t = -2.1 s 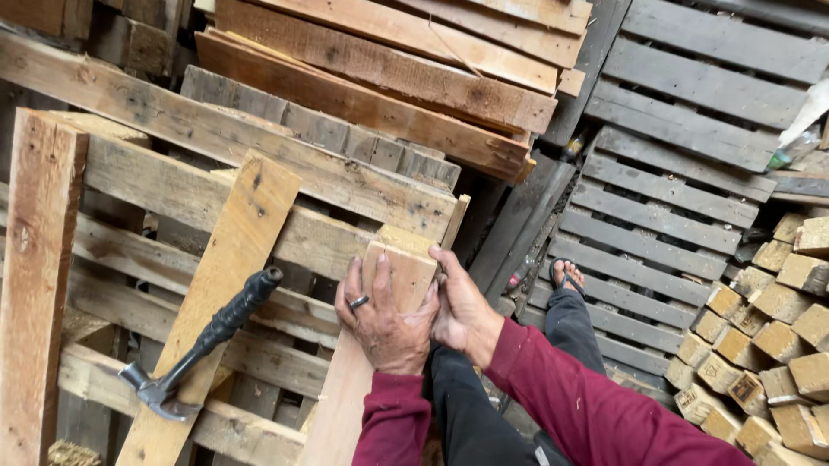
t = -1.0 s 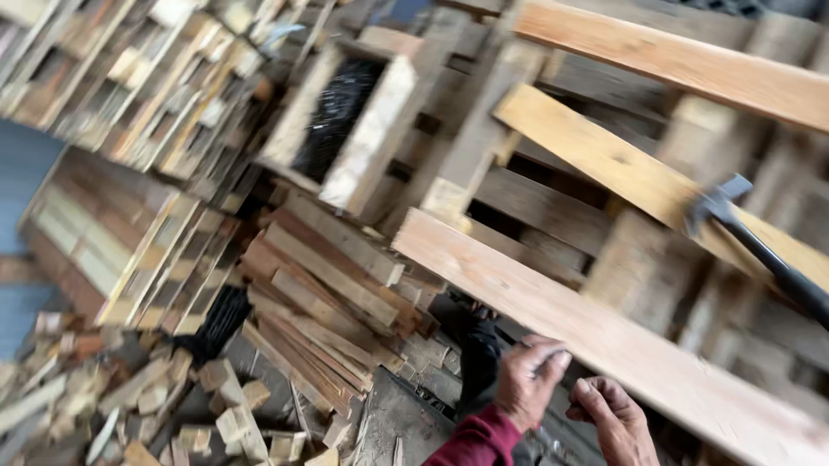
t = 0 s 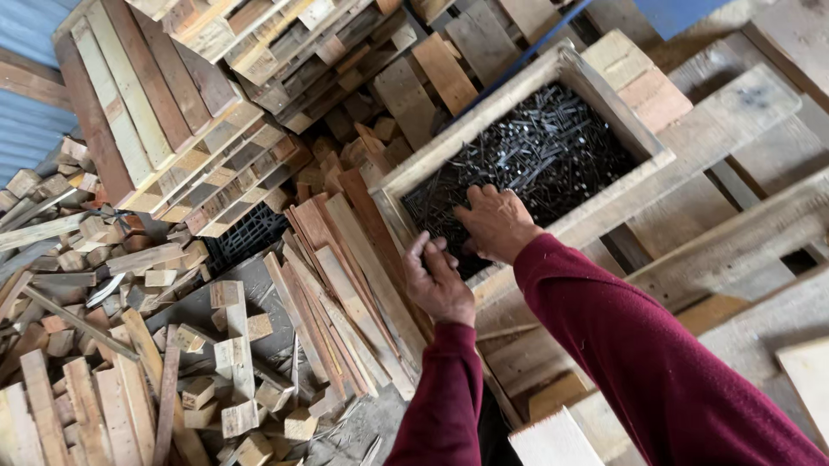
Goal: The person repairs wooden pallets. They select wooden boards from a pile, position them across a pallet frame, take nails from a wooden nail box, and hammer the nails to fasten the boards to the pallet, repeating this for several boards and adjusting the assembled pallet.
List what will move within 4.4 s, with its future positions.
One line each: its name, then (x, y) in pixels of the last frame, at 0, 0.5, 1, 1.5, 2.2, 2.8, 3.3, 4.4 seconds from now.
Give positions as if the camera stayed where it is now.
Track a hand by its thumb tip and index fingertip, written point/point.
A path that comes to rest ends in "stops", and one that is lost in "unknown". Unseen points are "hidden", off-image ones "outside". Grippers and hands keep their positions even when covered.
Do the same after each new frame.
handful of dark nails: hidden (421, 218) (469, 205) (440, 214) (467, 203) (471, 201) (477, 223) outside
left hand: (430, 245)/(429, 232) (421, 205)/(423, 194) (438, 177)/(470, 184) (409, 192)/(443, 190) (457, 161)/(469, 175) (444, 176)/(466, 177) (467, 199)/(469, 188) outside
right hand: (468, 250)/(465, 217) (472, 226)/(472, 223) (472, 206)/(465, 200) (484, 244)/(499, 220) (506, 203)/(507, 209) (550, 218)/(538, 206) (643, 440)/(627, 423) outside

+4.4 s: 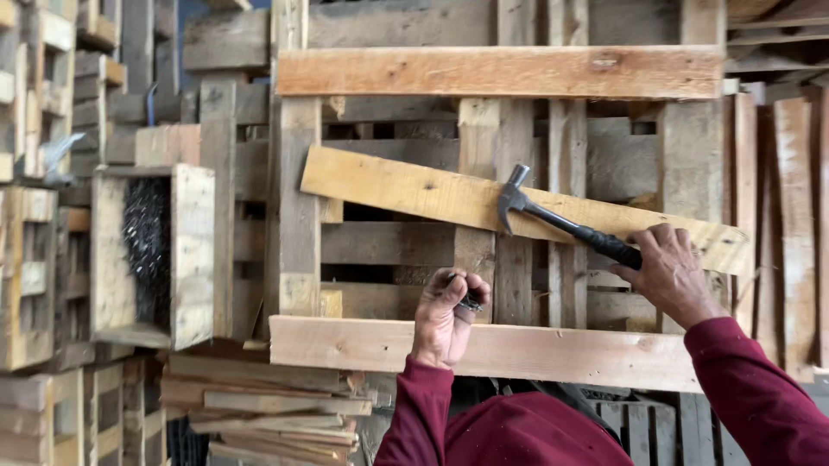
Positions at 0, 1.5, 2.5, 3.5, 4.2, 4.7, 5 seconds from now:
claw hammer with black grip: (566, 225) (563, 227) (489, 148) (514, 26) (510, 55) (477, 148) (491, 146)
handful of dark nails: (466, 296) (422, 167) (446, 66) (449, 62) (455, 62) (476, 73) (480, 69)
left hand: (455, 284)/(459, 274) (417, 144)/(423, 150) (463, 60)/(460, 63) (460, 51)/(454, 55) (467, 53)/(459, 55) (477, 68)/(465, 78) (477, 65)/(469, 73)
right hand: (610, 269)/(630, 239) (606, 285)/(620, 258) (541, 211)/(554, 212) (515, 117)/(514, 132) (519, 132)/(519, 153) (502, 234)/(513, 212) (520, 220)/(533, 196)

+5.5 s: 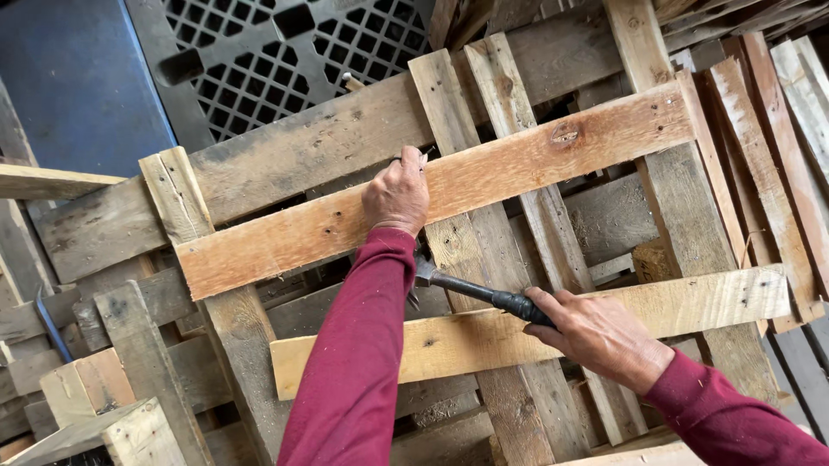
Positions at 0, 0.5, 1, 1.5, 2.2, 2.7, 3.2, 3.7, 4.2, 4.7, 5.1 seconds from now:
claw hammer with black grip: (482, 294) (523, 330) (697, 153) (677, 155) (255, 230) (241, 231) (529, 199) (522, 263) (524, 267) (516, 245) (766, 315)
handful of dark nails: (422, 157) (420, 168) (415, 164) (418, 158) (370, 158) (398, 158) (424, 159) (376, 168) (423, 183) (436, 185) (380, 169)
left hand: (422, 154)/(412, 160) (423, 162)/(411, 166) (413, 160)/(403, 170) (419, 160)/(412, 164) (349, 141)/(355, 143) (377, 157)/(380, 156) (423, 157)/(420, 159) (382, 148)/(383, 153) (443, 179)/(437, 171) (451, 177)/(450, 171) (384, 147)/(392, 141)
right hand: (534, 332)/(531, 287) (569, 377)/(566, 348) (701, 192)/(706, 209) (677, 196)/(684, 219) (263, 231)/(298, 251) (244, 230)/(275, 261) (548, 256)/(548, 258) (524, 308)/(528, 293) (527, 309)/(532, 310) (528, 287)/(530, 297) (688, 351)/(613, 285)

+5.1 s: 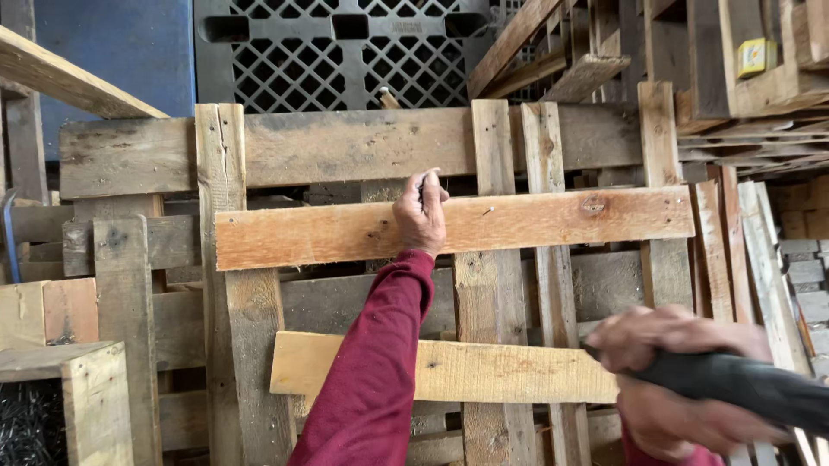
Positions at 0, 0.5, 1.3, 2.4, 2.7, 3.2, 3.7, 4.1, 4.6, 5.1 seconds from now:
claw hammer with black grip: (758, 388) (622, 321) (538, 279) outside outside outside (669, 377) (653, 378) stops
handful of dark nails: (424, 192) (420, 188) (416, 187) (494, 441) outside outside outside hidden hidden hidden
left hand: (435, 175)/(441, 171) (431, 175)/(426, 176) (425, 178)/(424, 172) (493, 417)/(487, 438) outside outside outside outside outside outside
right hand: (693, 406)/(635, 342) (802, 380)/(726, 374) (543, 315)/(548, 343) outside outside outside (718, 435)/(729, 418) (702, 459)/(712, 436) outside outside

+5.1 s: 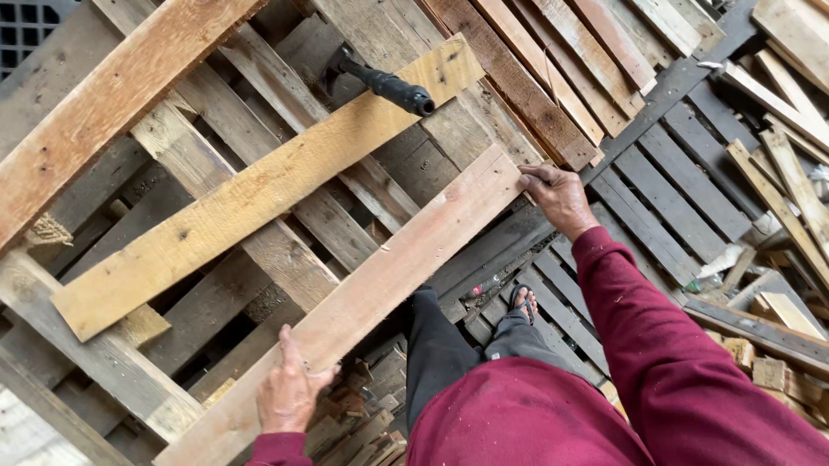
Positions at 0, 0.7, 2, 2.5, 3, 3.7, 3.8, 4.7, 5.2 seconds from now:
claw hammer with black grip: (376, 80) (376, 80) (352, 59) (528, 167) (568, 283) (601, 261) (591, 252) (532, 310) (543, 275)
handful of dark nails: hidden hidden (372, 232) (402, 222) (463, 194) (494, 191) (495, 191) (456, 188) (452, 187)
left hand: (338, 367)/(281, 328) (338, 370)/(276, 325) (361, 213)/(365, 208) (398, 209)/(393, 205) (487, 189)/(484, 182) (507, 186)/(507, 179) (507, 186)/(507, 178) (467, 174)/(466, 173) (463, 174)/(456, 168)
right hand: (521, 180)/(517, 170) (516, 175)/(515, 171) (393, 86)/(399, 71) (513, 251)/(519, 229) (559, 330)/(558, 323) (594, 309)/(582, 299) (580, 294)/(570, 294) (529, 320)/(512, 340) (527, 304)/(529, 316)

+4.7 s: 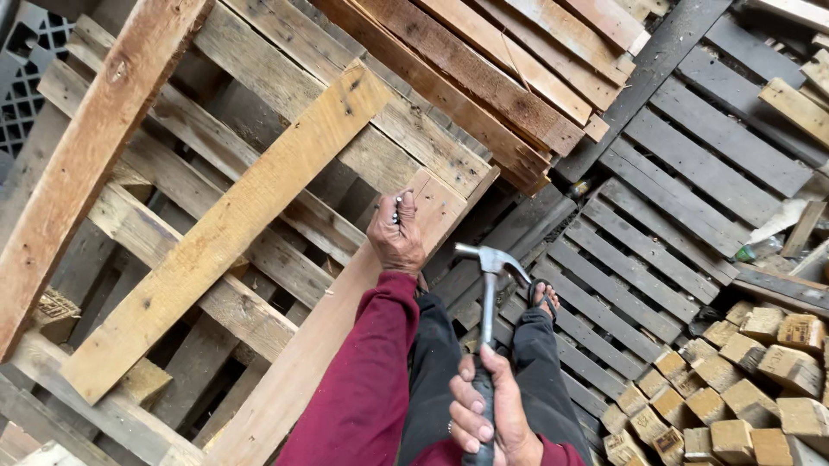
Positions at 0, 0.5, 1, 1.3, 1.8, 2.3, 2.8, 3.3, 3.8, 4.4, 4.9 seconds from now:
claw hammer with black grip: (487, 337) (510, 290) (694, 376) (660, 270) (693, 255) (533, 229) (386, 285) (256, 371) (172, 424) (170, 434) (242, 419)
pale pink wooden board: (324, 343) (324, 343) (324, 343) (324, 343) (324, 343) (324, 343) (324, 343) (271, 346) (244, 371) (224, 390) (231, 382)
handful of dark nails: (398, 211) (393, 210) (391, 187) (392, 189) (391, 186) (396, 184) (281, 361) outside outside outside (173, 459)
left hand: (406, 195)/(407, 192) (401, 195)/(396, 189) (395, 185)/(394, 178) (395, 177)/(399, 184) (394, 173)/(397, 178) (398, 164)/(403, 171) (265, 368)/(273, 361) outside outside outside (171, 455)/(177, 454)
right hand: (488, 346)/(469, 372) (495, 323)/(502, 335) (612, 398)/(546, 346) (685, 300)/(613, 274) (712, 340)/(615, 317) (533, 274)/(539, 286) (408, 327)/(417, 328) (262, 381)/(290, 389) (167, 418)/(174, 448) (161, 430)/(181, 453) (225, 408)/(210, 393)

